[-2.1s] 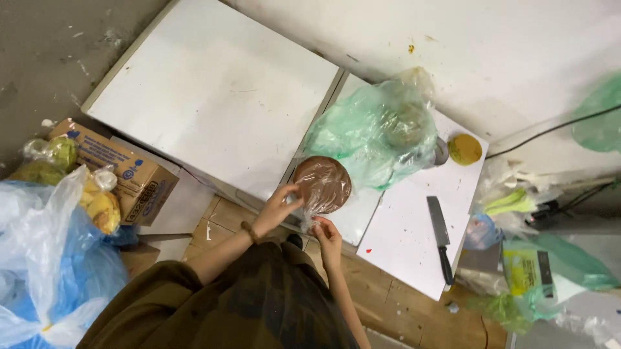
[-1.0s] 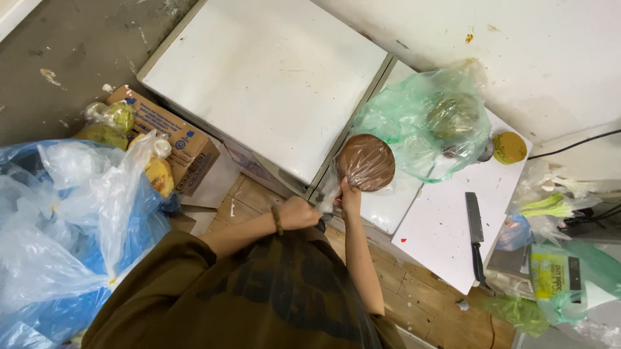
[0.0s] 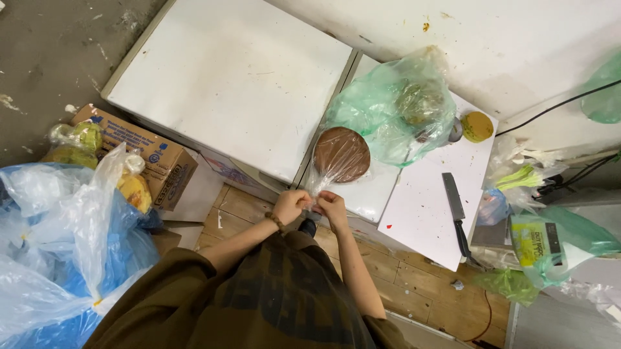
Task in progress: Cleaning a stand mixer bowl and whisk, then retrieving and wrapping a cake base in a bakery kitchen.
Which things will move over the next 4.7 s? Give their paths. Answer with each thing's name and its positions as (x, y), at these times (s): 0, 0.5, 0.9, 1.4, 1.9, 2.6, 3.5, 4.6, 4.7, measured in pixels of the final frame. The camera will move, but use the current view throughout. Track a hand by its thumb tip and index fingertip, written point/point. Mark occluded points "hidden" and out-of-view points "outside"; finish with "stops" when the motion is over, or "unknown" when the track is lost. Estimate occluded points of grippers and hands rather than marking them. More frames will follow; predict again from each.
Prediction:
yellow rubber band: hidden (314, 193) (318, 194) (322, 196) (327, 198) hidden hidden (242, 40) (242, 40)
left hand: (308, 200)/(310, 199) (307, 187)/(308, 187) (310, 194)/(312, 193) (308, 198)/(312, 201) (303, 185)/(306, 186) (335, 214)/(338, 193) (330, 185)/(334, 185) (318, 196)/(310, 196) (317, 193)/(313, 195)
right hand: (319, 196)/(318, 193) (322, 194)/(324, 190) (321, 197)/(321, 199) (320, 201)/(319, 206) (345, 195)/(348, 208) (348, 210)/(351, 218) (342, 190)/(344, 187) (320, 196)/(315, 196) (326, 198)/(321, 199)

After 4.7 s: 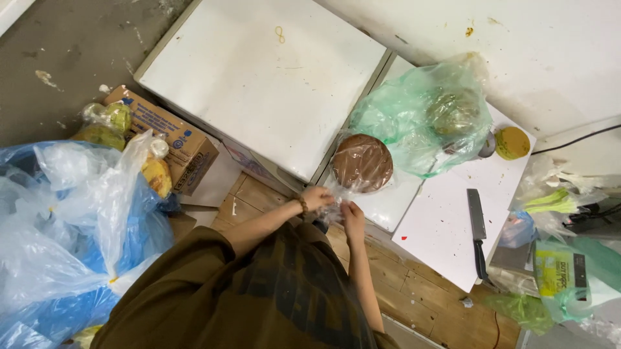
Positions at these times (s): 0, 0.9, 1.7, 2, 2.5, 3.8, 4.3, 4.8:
round chocolate cake base: (363, 163) (363, 163) (363, 163) (361, 167) (361, 177) (394, 195) (429, 173) (432, 99)
clear plastic bag: (350, 180) (344, 182) (344, 188) (340, 185) (342, 189) (363, 209) (419, 177) (418, 119)
translucent green plastic bag: (424, 119) (424, 119) (424, 119) (424, 119) (424, 119) (424, 119) (477, 128) (476, 110)
left hand: (335, 197)/(331, 198) (335, 218)/(341, 206) (355, 194)/(346, 183) (357, 204)/(364, 158) (362, 190)/(347, 148) (373, 175)/(371, 175) (421, 118)/(410, 104) (426, 133)/(425, 124)
right hand: (345, 203)/(339, 203) (350, 206)/(349, 193) (338, 219)/(342, 201) (392, 180)/(384, 190) (394, 158)/(387, 173) (367, 218)/(374, 215) (439, 181)/(431, 178) (418, 158)/(419, 156)

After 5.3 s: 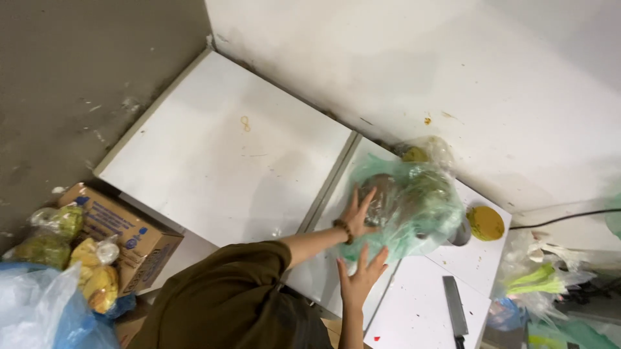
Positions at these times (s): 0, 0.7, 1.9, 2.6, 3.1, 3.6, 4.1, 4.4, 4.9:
round chocolate cake base: (376, 197) (355, 194) stops
yellow rubber band: (245, 124) (286, 146) hidden hidden hidden hidden hidden hidden hidden
translucent green plastic bag: (403, 208) (421, 212) stops
white chest freezer lid: (228, 155) (228, 155) (228, 155) (228, 155) (236, 127) (259, 45) (338, 62) stops
left hand: (377, 234)/(374, 188) (286, 146)/(283, 148) unknown
right hand: (350, 257)/(376, 243) (340, 280)/(352, 268) (179, 318)/(164, 317) (209, 272)/(204, 256) (232, 260)/(238, 253) (280, 112)/(293, 95) (105, 320)/(110, 263) outside/(306, 305) outside

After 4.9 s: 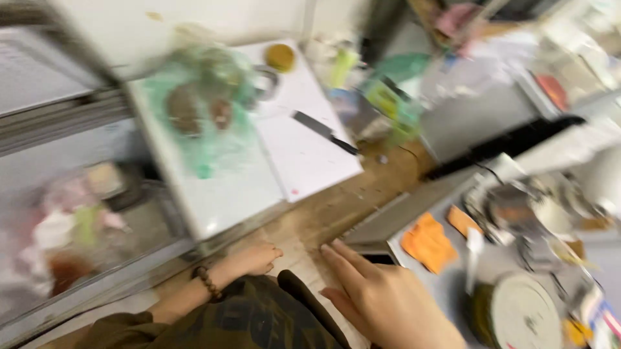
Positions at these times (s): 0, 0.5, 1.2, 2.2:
small steel bowl of green fruit: hidden outside outside (597, 338)
left hand: (271, 266)/(281, 259) (437, 306)/(458, 336) (525, 317)/(543, 336) (489, 310)/(498, 292)
right hand: (329, 290)/(333, 249) (505, 277)/(548, 240) outside (565, 342)/outside

